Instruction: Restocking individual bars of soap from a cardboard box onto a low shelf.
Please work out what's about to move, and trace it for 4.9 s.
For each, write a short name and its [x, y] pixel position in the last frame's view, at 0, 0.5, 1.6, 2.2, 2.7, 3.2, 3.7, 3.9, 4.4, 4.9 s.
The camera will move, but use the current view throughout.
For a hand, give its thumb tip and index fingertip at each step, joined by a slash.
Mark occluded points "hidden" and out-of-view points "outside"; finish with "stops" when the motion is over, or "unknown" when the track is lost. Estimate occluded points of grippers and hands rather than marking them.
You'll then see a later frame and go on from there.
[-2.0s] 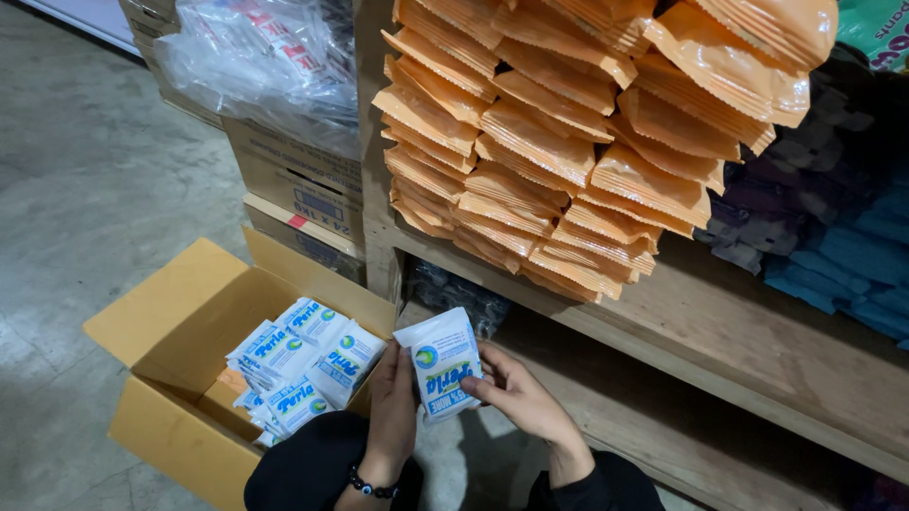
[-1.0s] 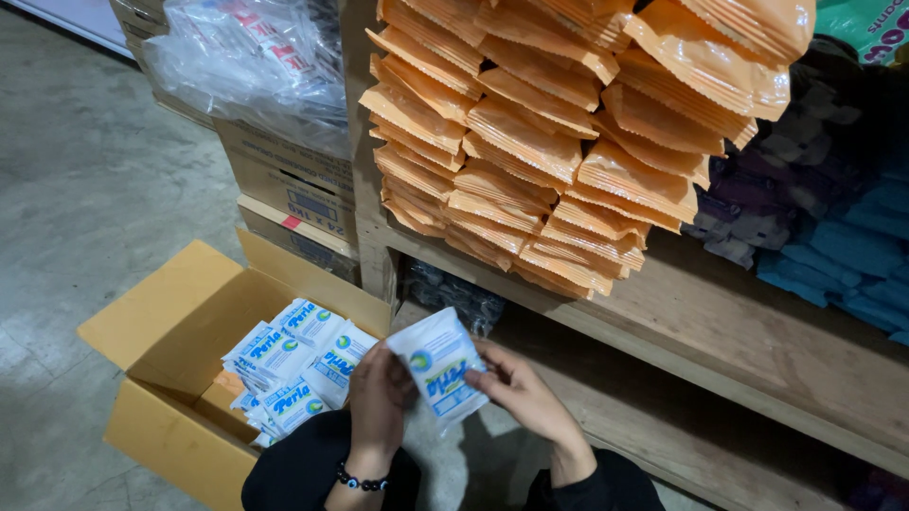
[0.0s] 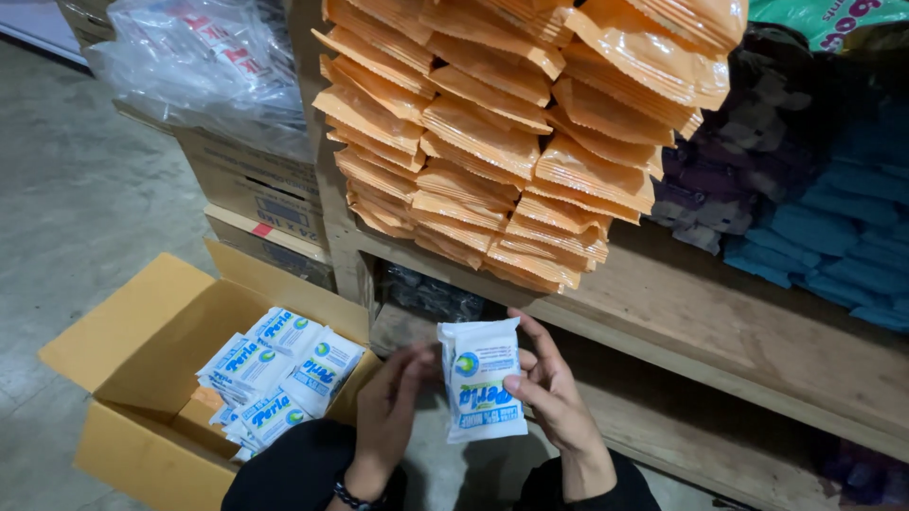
small stack of white Perla soap bars: [481, 379] [444, 387] [448, 387] [513, 411] [627, 272] [621, 265] [627, 294] stops
small stack of white Perla soap bars: [321, 368] [321, 368] [321, 368] [321, 368] [321, 368] [321, 368] [321, 368] [321, 368] [321, 368] [335, 384]
left hand: [420, 373]/[414, 342] [428, 376]/[426, 356] [414, 359]/[438, 371] [442, 386]/[459, 377] [602, 409]/[606, 362] [613, 377]/[605, 310] [525, 417]/[523, 363] [469, 436]/[466, 400] [310, 365]/[307, 358] [331, 392]/[316, 395]
right hand: [506, 384]/[510, 316] [466, 410]/[458, 347] [468, 390]/[460, 342] [545, 412]/[534, 350] [656, 274]/[689, 240] [651, 260]/[658, 240] [681, 296]/[678, 276] [555, 353]/[543, 344] [376, 376]/[368, 365] [366, 404]/[369, 390]

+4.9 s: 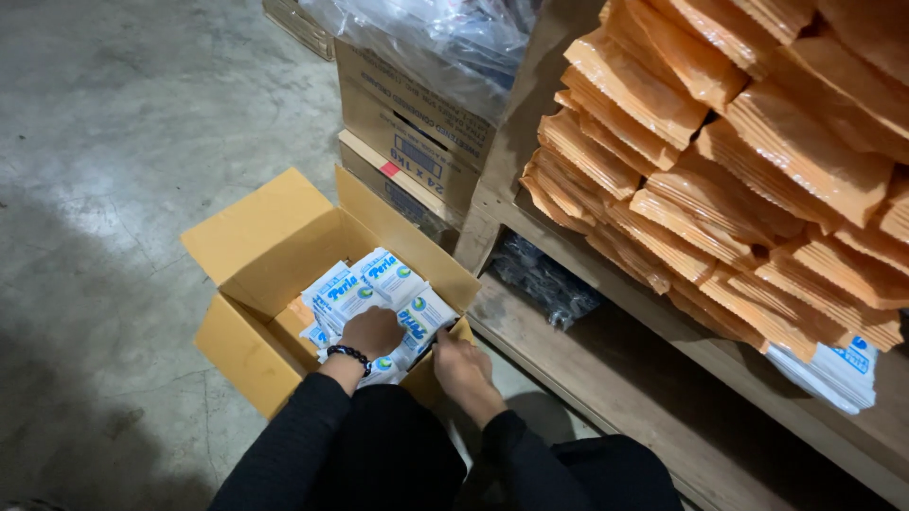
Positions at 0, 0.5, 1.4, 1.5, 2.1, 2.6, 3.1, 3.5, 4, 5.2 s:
small stack of white Perla soap bars: [416, 324] [421, 336] [542, 378] [540, 379] [529, 389] [515, 381] [772, 453] outside [880, 304] [882, 367]
left hand: [405, 329]/[390, 329] [419, 319]/[393, 323] [508, 388]/[500, 347] [503, 378]/[497, 342] [492, 361]/[499, 350] [478, 359]/[483, 349] outside/[660, 419] [860, 475]/[858, 363] [834, 464]/[845, 361] [662, 458]/[682, 393]
right hand: [436, 350]/[440, 338] [441, 335]/[433, 343] [536, 389]/[553, 331] [535, 379]/[565, 324] [542, 350]/[534, 336] [527, 385]/[549, 329] [755, 485]/[813, 424] [891, 341]/outside [878, 303]/[876, 270] outside

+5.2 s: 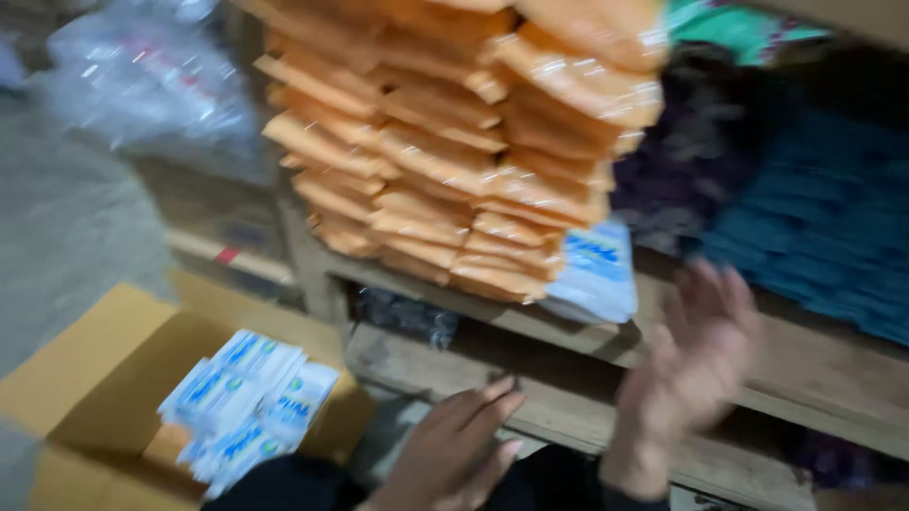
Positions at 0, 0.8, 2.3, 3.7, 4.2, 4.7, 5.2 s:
white and blue Perla soap pack: [244, 451] [262, 468] [414, 406] [414, 410] [436, 403] stops
left hand: [514, 446]/[510, 384] [238, 475]/[221, 469] [398, 413]/[394, 392] [355, 396]/[374, 407] [408, 433]/[411, 416] [405, 436]/[416, 435] [399, 430]/[416, 437]
right hand: [717, 332]/[711, 284] [284, 460]/[285, 437] [433, 396]/[423, 377] [466, 381]/[454, 385] [496, 377]/[481, 384] [502, 374]/[484, 376] [502, 373]/[484, 378]

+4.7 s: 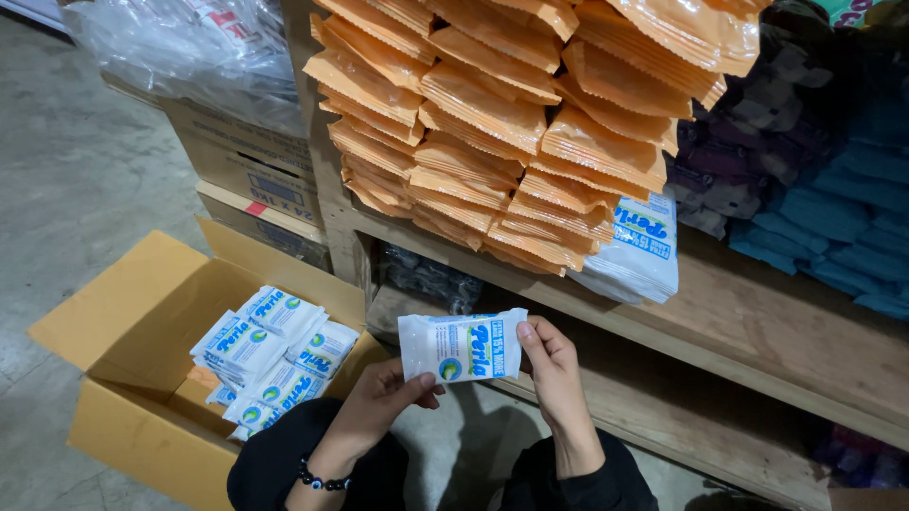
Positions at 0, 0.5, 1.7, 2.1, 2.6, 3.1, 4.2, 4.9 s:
white and blue Perla soap pack: [462, 348] [461, 347] [459, 342] [448, 350] [654, 350] [683, 233] [688, 242] [688, 242]
white and blue Perla soap pack: [287, 389] [287, 389] [287, 389] [287, 389] [287, 389] [287, 389] [287, 389] [292, 422]
left hand: [429, 380]/[439, 381] [424, 373]/[439, 382] [414, 357]/[415, 360] [399, 352]/[418, 349] [570, 415]/[563, 338] [659, 363]/[649, 278] [246, 398]/[237, 383] [287, 420]/[260, 412]
right hand: [525, 327]/[507, 329] [525, 326]/[507, 331] [520, 327]/[504, 334] [511, 337]/[500, 323] [670, 401]/[694, 339] [686, 292]/[726, 232] [380, 380]/[371, 374] [309, 441]/[307, 381]

